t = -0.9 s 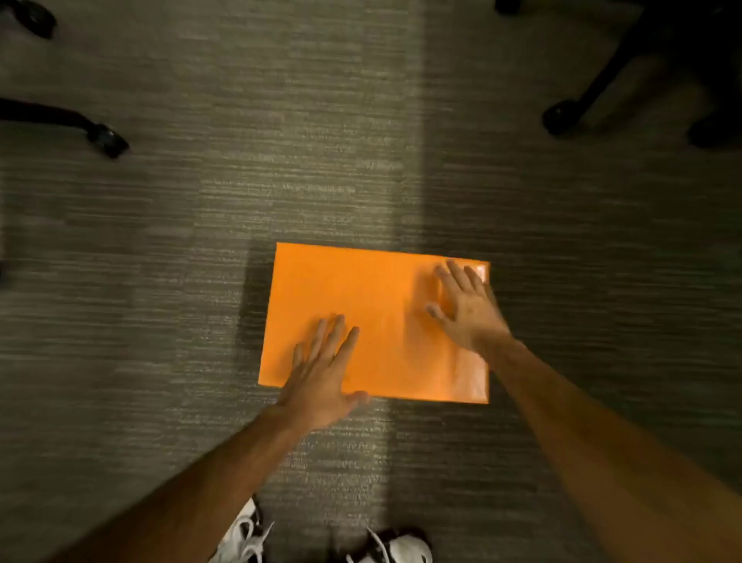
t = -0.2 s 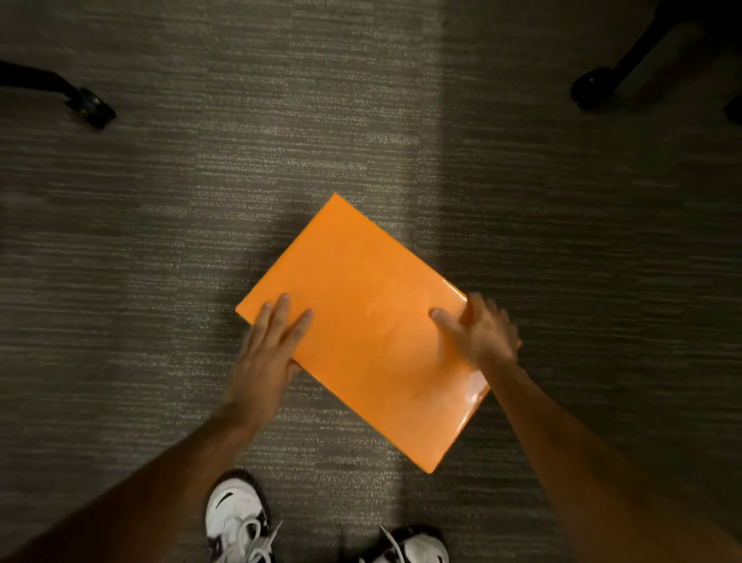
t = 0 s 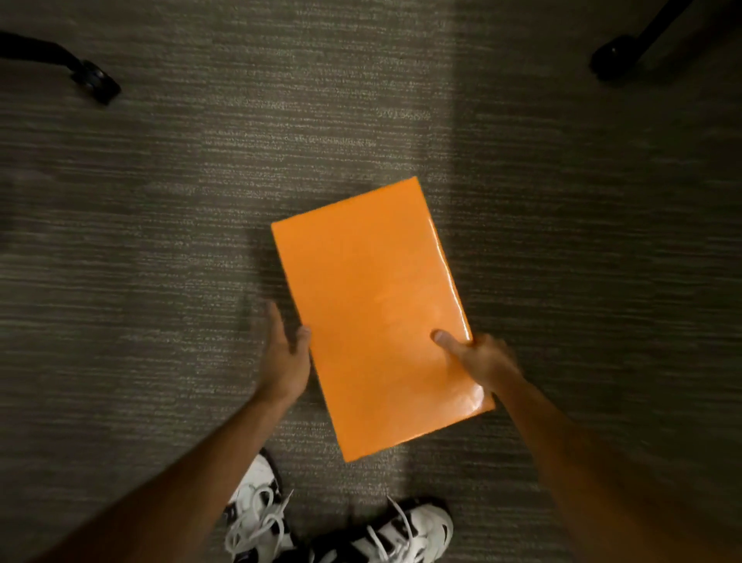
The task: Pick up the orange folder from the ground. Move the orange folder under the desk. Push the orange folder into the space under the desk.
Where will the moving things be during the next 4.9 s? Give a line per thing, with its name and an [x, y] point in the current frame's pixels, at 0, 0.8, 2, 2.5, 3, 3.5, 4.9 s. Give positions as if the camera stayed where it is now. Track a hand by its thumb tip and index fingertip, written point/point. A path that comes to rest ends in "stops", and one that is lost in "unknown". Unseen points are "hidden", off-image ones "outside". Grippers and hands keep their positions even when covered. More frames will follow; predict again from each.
glossy orange box-like folder: [380, 313] [412, 311] outside outside outside outside outside
left hand: [315, 332]/[286, 308] [351, 341]/[342, 335] outside outside outside outside outside
right hand: [437, 333]/[457, 352] [467, 360]/[470, 358] outside outside outside outside outside

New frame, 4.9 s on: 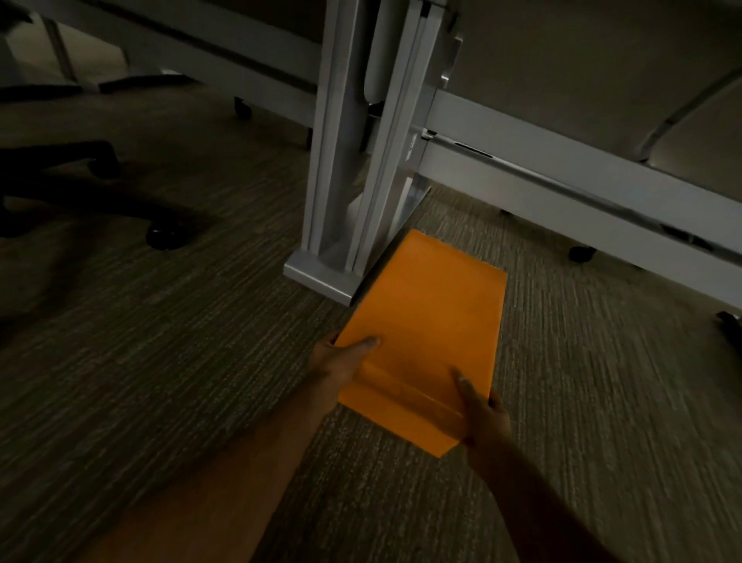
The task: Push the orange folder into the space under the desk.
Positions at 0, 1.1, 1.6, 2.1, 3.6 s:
glossy orange box-like folder: [429, 327] [439, 312] [438, 312] [409, 302] [413, 300]
left hand: [381, 336]/[367, 332] [399, 320]/[377, 321] [397, 325]/[363, 293] [362, 306]/[350, 296] [364, 305]/[346, 292]
right hand: [457, 376]/[470, 368] [473, 346]/[505, 338] [473, 356]/[480, 366] [441, 344]/[451, 354] [415, 347]/[441, 314]

